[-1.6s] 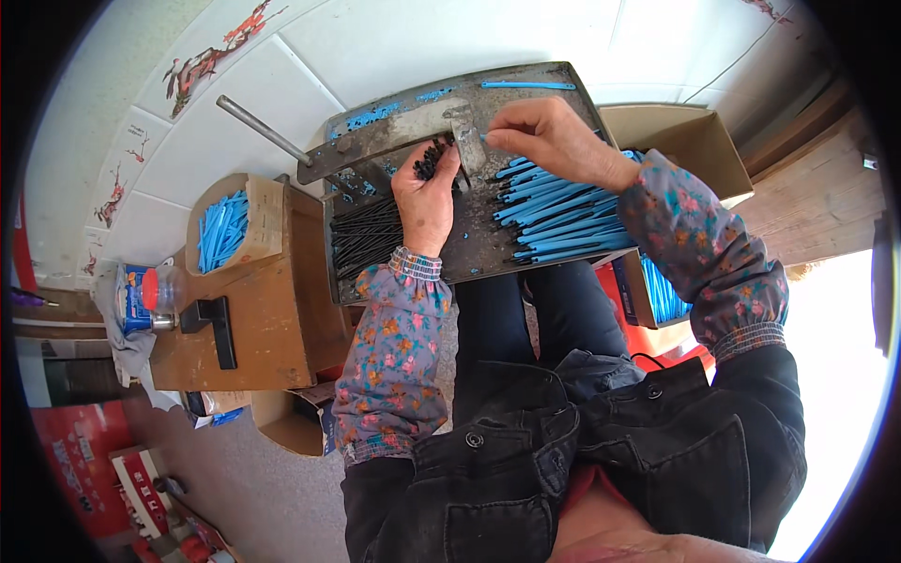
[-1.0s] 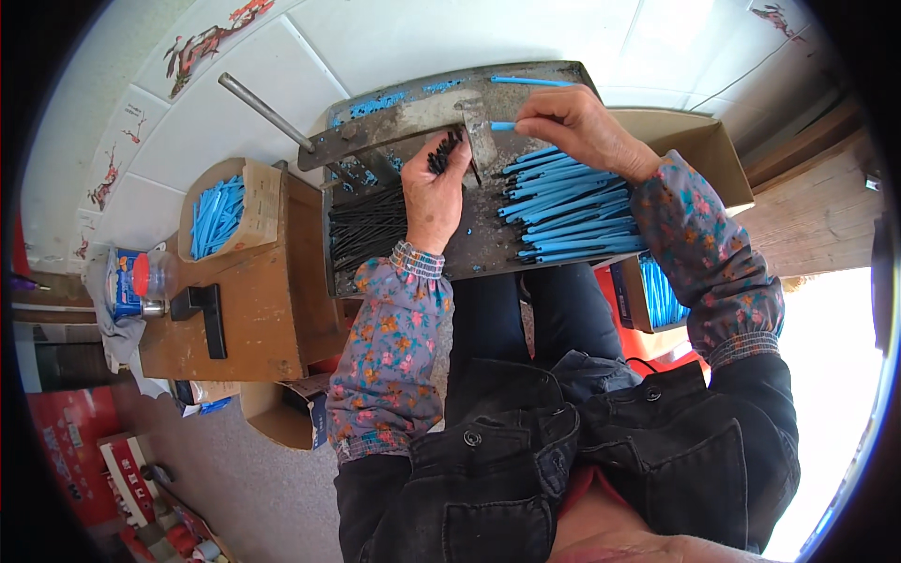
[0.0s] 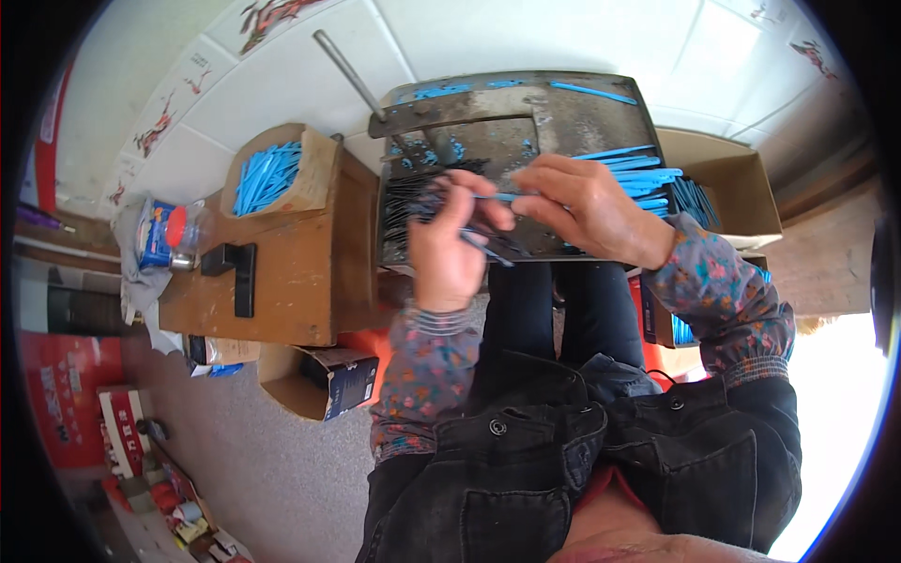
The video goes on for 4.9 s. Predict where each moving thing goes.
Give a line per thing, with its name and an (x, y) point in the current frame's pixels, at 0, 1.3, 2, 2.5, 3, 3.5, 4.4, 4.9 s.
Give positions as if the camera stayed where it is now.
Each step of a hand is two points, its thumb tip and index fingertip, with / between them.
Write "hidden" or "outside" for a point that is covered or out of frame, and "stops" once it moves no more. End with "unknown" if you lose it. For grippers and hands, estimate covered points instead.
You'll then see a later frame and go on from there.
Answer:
bundle of thin black sticks: (434, 208) (499, 144) (506, 144) (479, 144) (523, 277) (571, 206) (571, 211) (558, 267)
bunch of black-tipped blue sticks: (626, 183) (626, 183) (626, 183) (622, 210) (631, 221) (610, 175) (739, 136) (660, 193)
blue plastic stick: (593, 93) (556, 137) (564, 130) hidden hidden hidden hidden hidden
left hand: (441, 181)/(457, 175) (523, 133)/(525, 137) (523, 133)/(526, 135) (501, 131)/(509, 127) (506, 215)/(539, 232) (565, 163)/(584, 177) (594, 205)/(592, 215) (559, 240)/(565, 239)
right hand: (535, 198)/(531, 179) (562, 143)/(563, 138) (574, 129)/(573, 127) (596, 242)/(593, 166) (618, 248)/(578, 175) (586, 190)/(581, 138) (706, 164)/(715, 141) (636, 192)/(645, 186)

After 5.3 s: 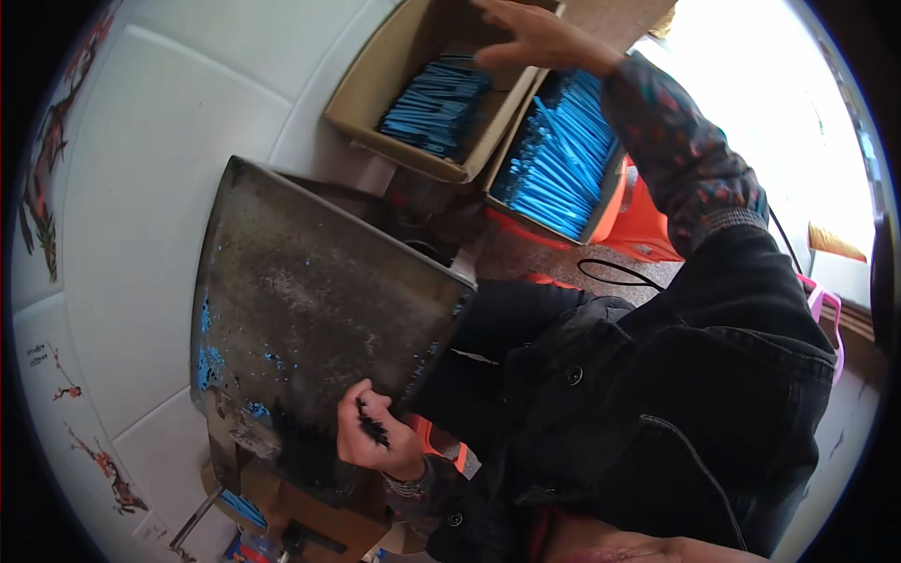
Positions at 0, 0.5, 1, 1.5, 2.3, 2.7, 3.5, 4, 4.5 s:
bundle of thin black sticks: (372, 425) (367, 409) (365, 412) (312, 448) (265, 397) (270, 388) (272, 393) (262, 408) (270, 399)
bundle of blue plastic sticks: hidden (564, 159) (565, 157) (576, 141) (208, 279) (231, 288) (225, 342) stops
blue plastic stick: hidden hidden hidden hidden hidden hidden (286, 319) (258, 397) (328, 384)
left hand: (364, 390)/(365, 380) (362, 384)/(360, 371) (361, 386)/(358, 372) (305, 423)/(308, 396) (265, 378)/(256, 352) (271, 379)/(274, 358) (264, 377)/(261, 357) (254, 388)/(258, 378) (261, 381)/(262, 364)
right hand: (478, 75)/(473, 14) (558, 149)/(567, 131) (546, 207)/(557, 129) (564, 166)/(570, 119) (300, 238)/(217, 203) (270, 237)/(219, 245) (300, 265)/(295, 262) (276, 363)/(269, 350) (304, 286)/(294, 275)

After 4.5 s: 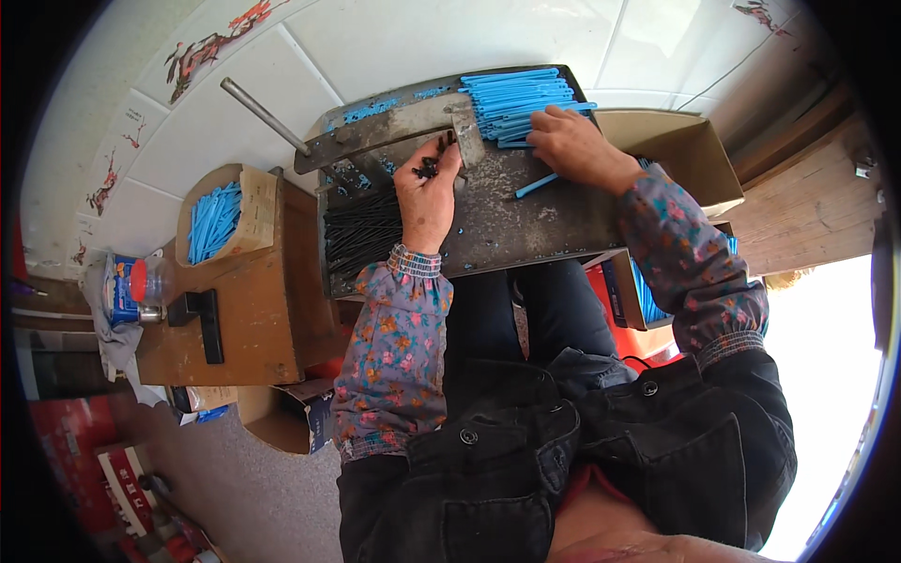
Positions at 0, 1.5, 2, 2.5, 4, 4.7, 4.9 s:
bundle of thin black sticks: (428, 165) (429, 157) (446, 150) (440, 154) (423, 158) (423, 161) (431, 162)
right hand: (530, 151)/(530, 140) (486, 141)/(491, 139) (527, 140)/(522, 128) (506, 150)/(504, 143) (485, 151)/(485, 138) (528, 162)/(528, 152) (524, 158)/(524, 148)

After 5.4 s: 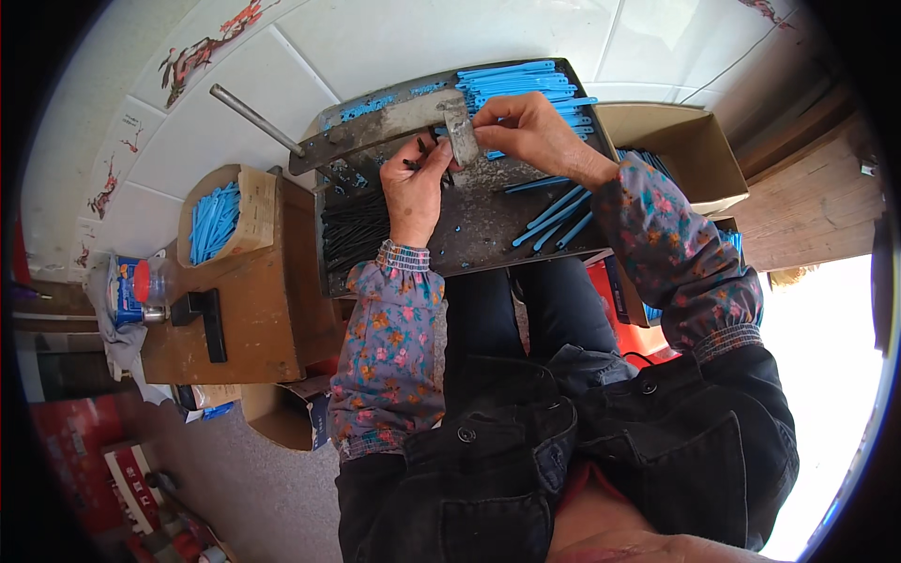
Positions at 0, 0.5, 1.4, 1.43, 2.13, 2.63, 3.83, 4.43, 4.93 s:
bundle of thin black sticks: hidden hidden hidden hidden hidden hidden (364, 221) (362, 210) (332, 203)
left hand: (446, 142)/(452, 146) (447, 147)/(452, 144) (442, 141)/(446, 134) (440, 139)/(445, 134) (446, 149)/(449, 137) (436, 143)/(439, 137) (496, 210)/(488, 181) (392, 222)/(372, 195) (350, 194)/(341, 189)
right hand: (479, 137)/(478, 137) (531, 160)/(530, 151) (480, 137)/(484, 139) (483, 136)/(487, 137) (516, 147)/(519, 140) (496, 141)/(496, 135) (522, 171)/(526, 153) (542, 239)/(540, 222) (522, 153)/(523, 144)

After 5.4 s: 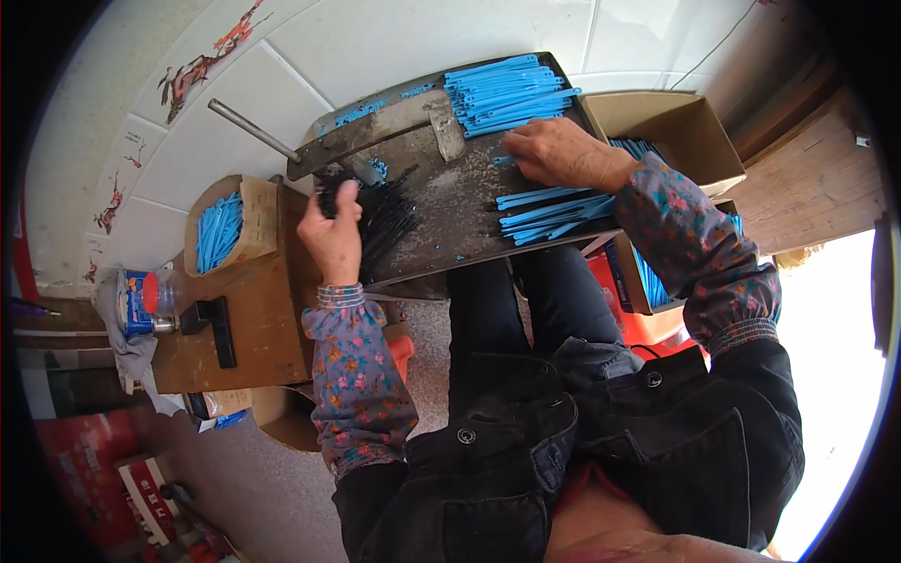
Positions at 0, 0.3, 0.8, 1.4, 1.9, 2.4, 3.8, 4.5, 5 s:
bundle of thin black sticks: (335, 194) (315, 200) (410, 161) (404, 153) (412, 157) (411, 154) (415, 153) (413, 156) (406, 157)
left hand: (340, 180)/(338, 187) (307, 161)/(332, 169) (433, 145)/(436, 138) (434, 138)/(429, 136) (440, 145)/(441, 136) (432, 137)/(434, 136) (439, 140)/(438, 137) stops
right hand: (524, 160)/(521, 150) (524, 159)/(520, 146) (501, 151)/(494, 139) (470, 129)/(475, 129) (510, 143)/(507, 135) (471, 136)/(475, 136) (483, 126)/(484, 124) (529, 148)/(530, 144) (484, 134)/(488, 129)

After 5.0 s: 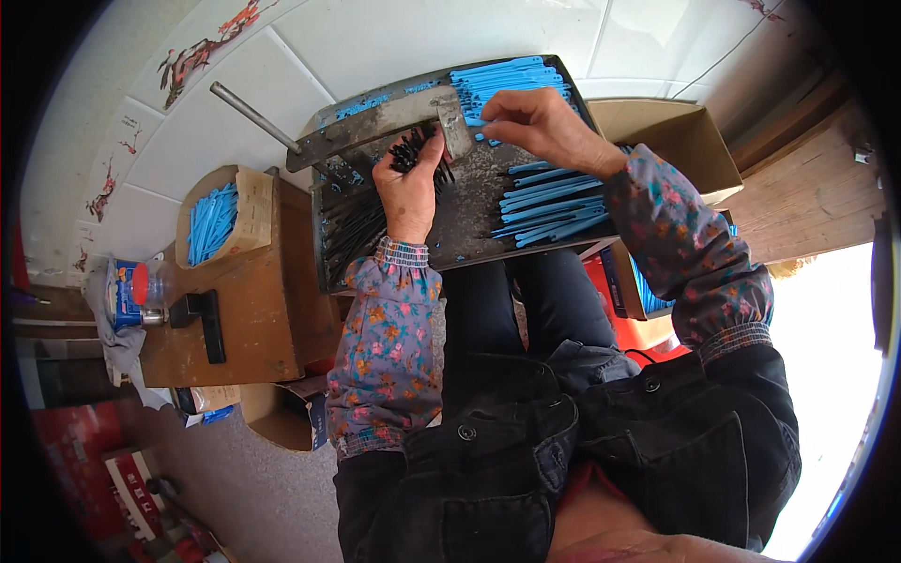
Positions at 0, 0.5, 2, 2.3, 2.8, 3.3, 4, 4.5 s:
bundle of thin black sticks: (410, 152) (413, 150) (412, 152) (423, 151) (420, 148) (416, 144) (410, 148) (357, 184)
left hand: (439, 135)/(445, 136) (438, 134)/(444, 136) (440, 135)/(445, 139) (451, 142)/(454, 140) (441, 134)/(439, 130) (444, 133)/(447, 133) (441, 133)/(439, 133) (398, 157)/(397, 146)
right hand: (491, 132)/(494, 128) (517, 140)/(515, 132) (483, 137)/(483, 128) (480, 129)/(487, 124) (472, 126)/(477, 125) (531, 159)/(535, 150) (477, 136)/(481, 141) (539, 153)/(544, 148)

